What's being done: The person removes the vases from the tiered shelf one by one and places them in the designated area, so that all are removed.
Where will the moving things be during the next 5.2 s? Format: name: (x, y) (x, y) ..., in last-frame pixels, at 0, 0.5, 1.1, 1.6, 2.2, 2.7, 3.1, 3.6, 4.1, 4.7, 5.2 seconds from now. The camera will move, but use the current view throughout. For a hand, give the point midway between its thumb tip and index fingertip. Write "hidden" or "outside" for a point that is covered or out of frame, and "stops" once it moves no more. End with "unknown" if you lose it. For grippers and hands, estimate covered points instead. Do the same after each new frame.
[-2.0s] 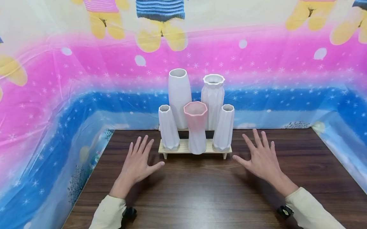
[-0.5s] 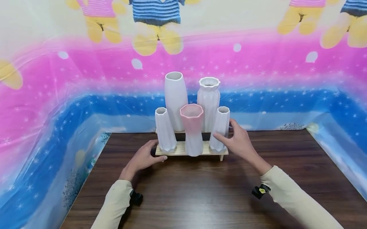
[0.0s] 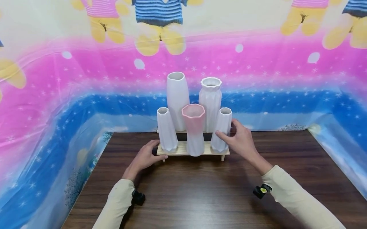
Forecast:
small white faceted tapered vase: (222, 130) (227, 131) (246, 132) (264, 133) (281, 129) (290, 125) (297, 123) (298, 123) stops
right hand: (215, 126) (219, 127) (238, 128) (256, 127) (273, 124) (282, 119) (287, 118) (290, 117) (291, 118) (293, 119) (298, 123)

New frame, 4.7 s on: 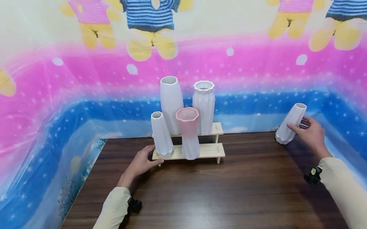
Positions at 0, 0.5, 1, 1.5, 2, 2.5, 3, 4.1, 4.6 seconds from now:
right hand: (285, 119) (290, 123) (275, 125) (253, 125) (232, 124) (212, 125) (195, 129) (184, 133) (184, 136)

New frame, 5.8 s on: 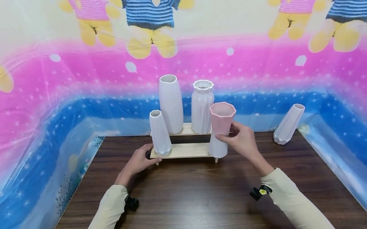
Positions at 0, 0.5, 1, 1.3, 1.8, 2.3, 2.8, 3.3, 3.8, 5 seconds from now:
pink and white flared vase: (221, 130) (241, 126) (255, 123) (260, 122) (264, 123) (266, 124) stops
right hand: (214, 130) (234, 125) (246, 122) (251, 121) (255, 121) (258, 122) (260, 122) (266, 122) (264, 120) (210, 123)

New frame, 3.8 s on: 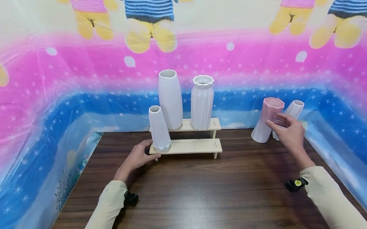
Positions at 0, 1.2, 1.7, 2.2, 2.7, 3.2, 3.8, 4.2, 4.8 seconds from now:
small white faceted tapered vase: (159, 128) (159, 128) (159, 128) (159, 128) (159, 129) (159, 129) (162, 131) (166, 131) (181, 130)
right hand: (263, 117) (210, 120) (184, 124) (166, 128) (158, 127) (156, 127) (159, 129) (164, 129) (179, 128)

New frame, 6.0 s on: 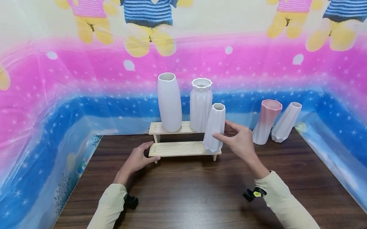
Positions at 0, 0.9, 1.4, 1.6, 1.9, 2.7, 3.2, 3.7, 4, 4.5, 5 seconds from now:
small white faceted tapered vase: (215, 128) (238, 123) (240, 123) stops
right hand: (211, 126) (234, 120) (235, 120) (234, 121) (234, 121) (236, 122) (238, 122) (241, 125) (238, 123) (226, 117) (212, 114)

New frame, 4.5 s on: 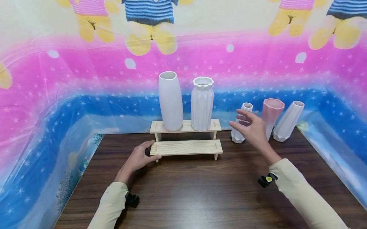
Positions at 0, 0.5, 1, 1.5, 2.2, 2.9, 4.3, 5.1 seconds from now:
white ribbed vase with ruffled rim: (202, 104) (202, 104) (202, 104) (202, 104) (202, 104) (205, 104) (232, 116) (252, 125)
right hand: (227, 116) (213, 112) (204, 111) (199, 110) (199, 110) (201, 111) (225, 125) (244, 132)

